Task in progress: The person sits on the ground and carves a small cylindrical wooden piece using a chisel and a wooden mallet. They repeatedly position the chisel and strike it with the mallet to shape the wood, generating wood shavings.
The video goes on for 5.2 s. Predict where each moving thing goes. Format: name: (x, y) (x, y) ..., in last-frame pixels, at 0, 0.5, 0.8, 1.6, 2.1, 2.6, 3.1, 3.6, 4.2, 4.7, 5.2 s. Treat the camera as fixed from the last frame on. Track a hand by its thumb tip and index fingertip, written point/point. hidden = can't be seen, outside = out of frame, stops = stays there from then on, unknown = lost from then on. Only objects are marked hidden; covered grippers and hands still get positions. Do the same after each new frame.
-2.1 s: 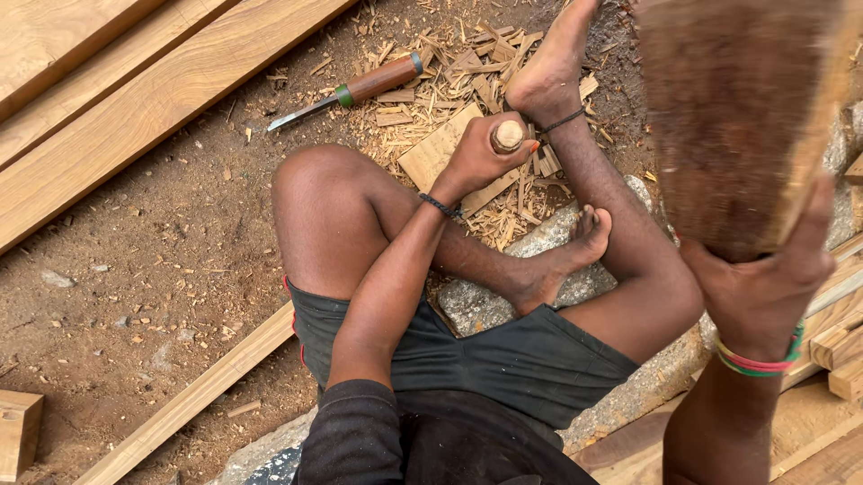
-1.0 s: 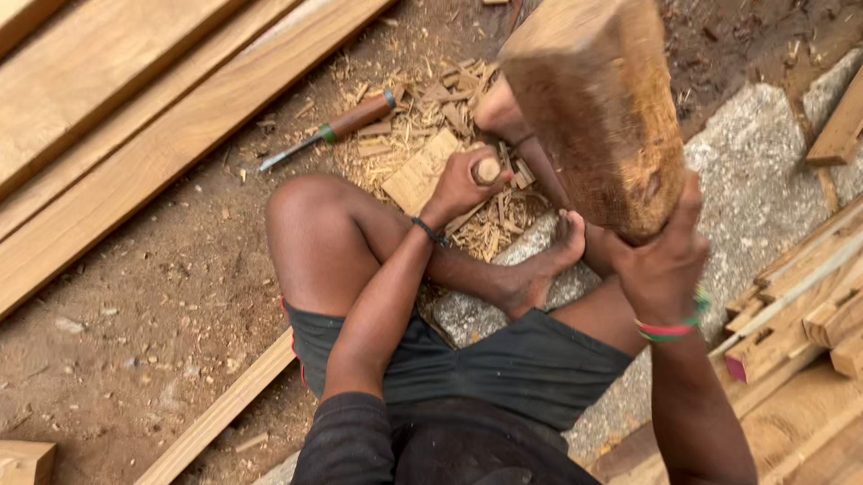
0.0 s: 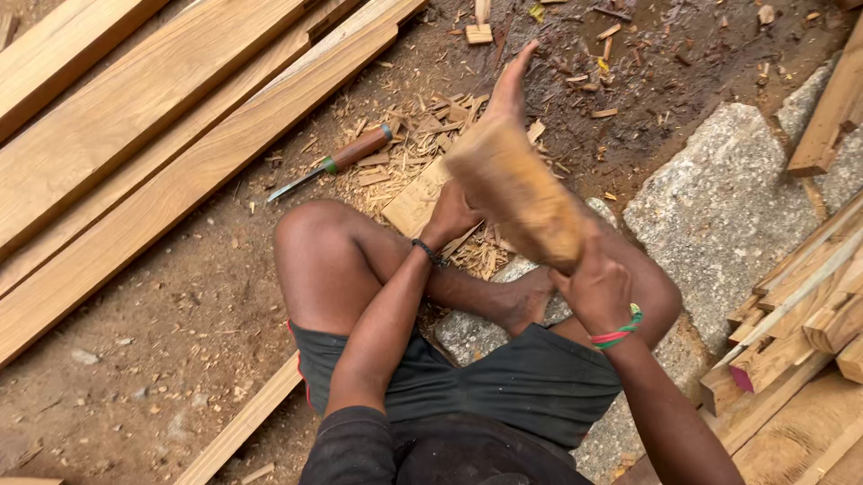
wooden mallet: (519, 195) (677, 260) (723, 342) hidden hidden hidden hidden hidden hidden hidden hidden
wide chisel with light wooden handle: (471, 177) (459, 165) (453, 162) (511, 212) (495, 206) (494, 210) (493, 214) (507, 216) (524, 218) (530, 225) (525, 247)
left hand: (494, 206)/(489, 187) (482, 169)/(468, 169) (492, 171)/(457, 142) (560, 218)/(542, 213) (537, 196)/(522, 198) (551, 212)/(532, 193) (557, 219)/(545, 203) (555, 210)/(525, 185) (562, 220)/(547, 204) (564, 226)/(550, 215) (593, 266)/(581, 248)
right hand: (547, 268)/(586, 218) (650, 327)/(705, 301) (676, 377)/(725, 380) (655, 196)/(657, 194) (560, 160)/(569, 158) (455, 176)/(479, 177) (483, 178)/(505, 190) (484, 174)/(503, 175) (515, 159)/(506, 170) (495, 164)/(511, 172) (531, 227)/(539, 227)

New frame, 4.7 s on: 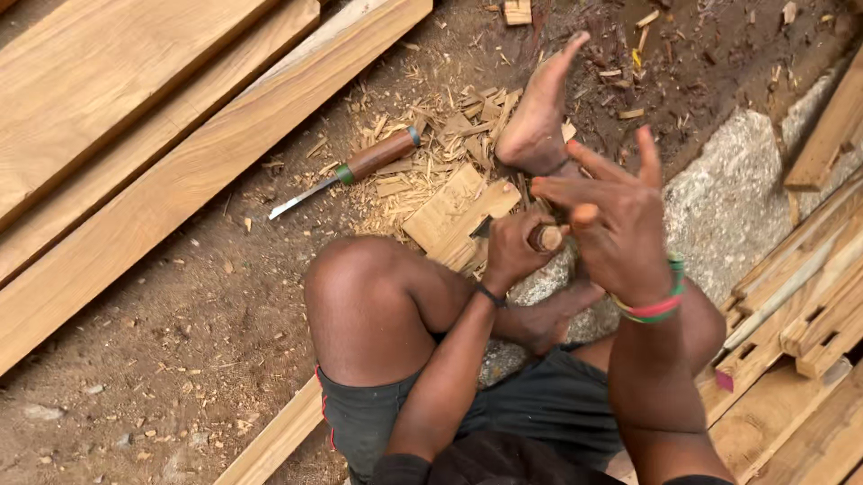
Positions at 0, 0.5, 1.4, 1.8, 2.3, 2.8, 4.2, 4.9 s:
wide chisel with light wooden handle: (526, 234) (518, 257) (493, 237) (488, 237) (489, 228) (532, 242) (484, 235) (524, 233)
left hand: (563, 238)/(547, 224) (590, 279)/(579, 261) (568, 246)/(554, 244) (566, 244)/(551, 236) (577, 240)/(558, 222) (579, 235)/(563, 230) (565, 233)/(549, 218) (571, 228)/(553, 220)
right hand: (515, 197)/(522, 193) (547, 261)/(546, 251) (533, 235)/(530, 232) (519, 224)/(522, 221) (495, 224)/(503, 214) (584, 221)/(542, 199) (490, 208)/(492, 200) (571, 198)/(540, 187)

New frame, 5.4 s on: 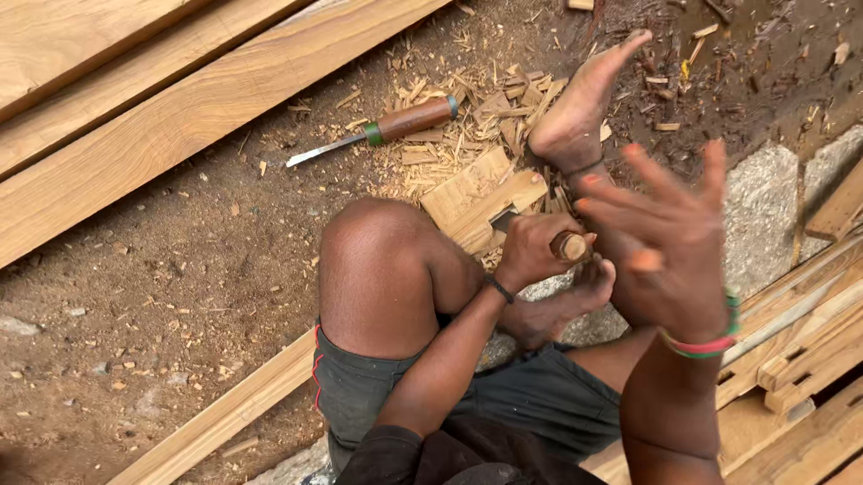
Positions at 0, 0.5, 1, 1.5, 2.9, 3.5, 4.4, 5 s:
wooden mallet: hidden hidden hidden hidden hidden (666, 345) (666, 345) (640, 359)
wide chisel with light wooden handle: (546, 236) (508, 207) (509, 209) (555, 242) (530, 229) (654, 231) (532, 241) (532, 241)
narrow chisel with brown handle and green collar: (379, 132) (379, 132) (379, 132) (379, 132) (379, 132) (379, 132) (307, 81) (521, 123)
left hand: (587, 243)/(573, 230) (583, 245)/(572, 228) (579, 242)/(567, 224) (615, 296)/(601, 286) (566, 224)/(548, 219) (544, 126)/(517, 104) (393, 67)/(375, 25) (538, 126)/(528, 60)
right hand: (595, 235)/(569, 209) (518, 219)/(526, 202) (512, 211)/(525, 203) (603, 289)/(587, 271) (548, 224)/(539, 197) (672, 349)/(678, 317) (606, 346)/(611, 343) (589, 361)/(587, 361)

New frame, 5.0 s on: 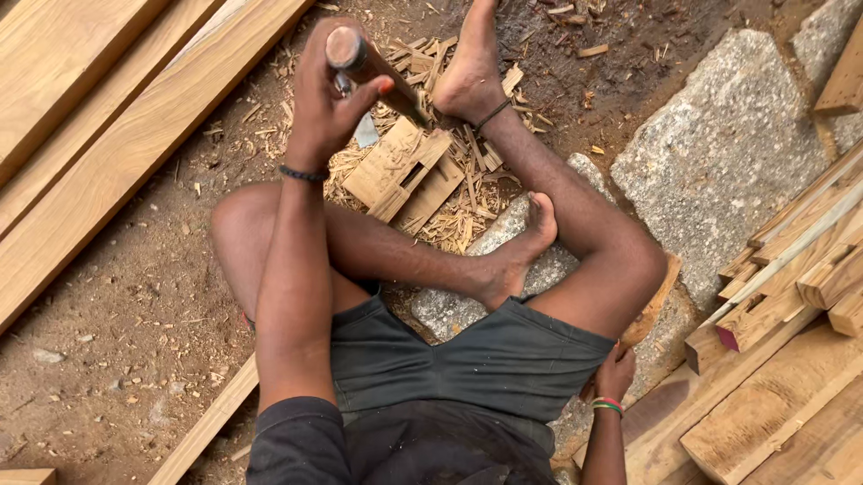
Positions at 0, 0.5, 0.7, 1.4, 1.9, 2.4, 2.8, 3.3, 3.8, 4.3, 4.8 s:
wooden mallet: (649, 309) (628, 326) (642, 323) (629, 314) (626, 324) (641, 310) (637, 311) (643, 317) (735, 367) (712, 256) (644, 185)
narrow chisel with brown handle and green collar: (391, 94) (395, 106) (394, 118) (353, 79) (442, 111) (371, 87) (420, 103) (455, 134) (428, 126) (373, 102) (421, 124)
left hand: (393, 87)/(364, 40) (431, 101)/(417, 56) (450, 108)/(416, 50) (412, 53)/(398, 43) (477, 106)/(469, 91) (428, 68)/(407, 46) (458, 105)/(458, 60) (490, 141)/(475, 113) (480, 133)/(468, 98) (433, 74)/(422, 59) (481, 124)/(465, 90)
right hand: (617, 337)/(621, 341) (598, 330)/(611, 333) (606, 330)/(618, 340) (605, 332)/(609, 335) (599, 334)/(603, 335) (613, 334)/(602, 331) (606, 327)/(597, 333) (614, 333)/(631, 346) (806, 352)/(810, 355) (635, 274)/(722, 270) (592, 219)/(657, 215)

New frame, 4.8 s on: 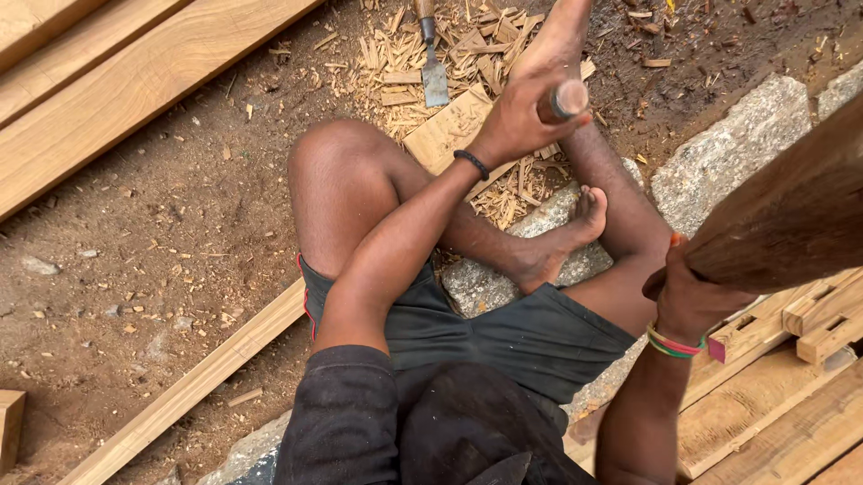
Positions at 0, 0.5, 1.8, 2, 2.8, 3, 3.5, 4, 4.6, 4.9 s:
wooden mallet: (782, 216) (700, 177) (648, 264) (637, 266) (632, 255) (626, 254) (633, 259) (681, 245) (648, 159) (700, 117)
narrow chisel with brown handle and green collar: (550, 110) (536, 131) (485, 63) (499, 116) (474, 98) (471, 92) (473, 114) (495, 113) (505, 117) (509, 119)
left hand: (585, 122)/(574, 85) (558, 154)/(547, 122) (523, 85)/(501, 73) (526, 145)/(516, 124) (503, 109)/(491, 92) (507, 106)/(489, 90) (507, 130)/(494, 118) (528, 132)/(507, 122) (535, 154)/(521, 126) (529, 151)/(520, 120)
right hand: (672, 238)/(744, 245) (664, 232)/(747, 207) (583, 327)/(590, 336) (582, 334)/(614, 334) (581, 336)/(612, 330) (577, 331)/(612, 329) (580, 338)/(616, 337) (594, 307)/(604, 318) (637, 203)/(719, 129) (653, 192)/(741, 125)

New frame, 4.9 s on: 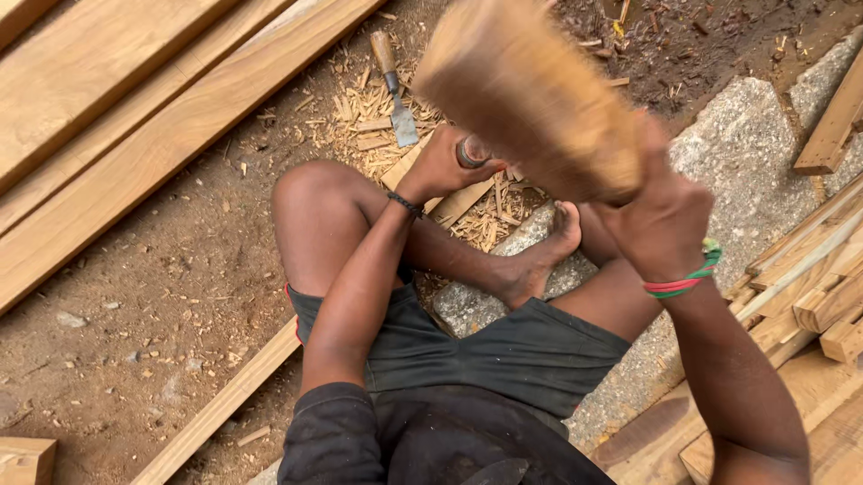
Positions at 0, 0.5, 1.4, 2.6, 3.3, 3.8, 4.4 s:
wooden mallet: (539, 108) (527, 164) (565, 144) (643, 351) (677, 395) stops
narrow chisel with brown handle and green collar: (471, 152) (471, 154) (472, 156) (439, 195) (493, 173) (585, 285) (747, 394)
left hand: (492, 177)/(482, 153) (493, 176)/(483, 155) (500, 183)/(488, 151) (450, 218)/(439, 211) (542, 168)/(523, 162) (429, 302)/(387, 235) (306, 308)/(300, 290)
right hand: (581, 188)/(629, 118) (575, 201)/(613, 127) (578, 214)/(626, 151) (592, 383)/(642, 386) (700, 383)/(744, 396) (573, 292)/(582, 293) (700, 376)/(680, 373)

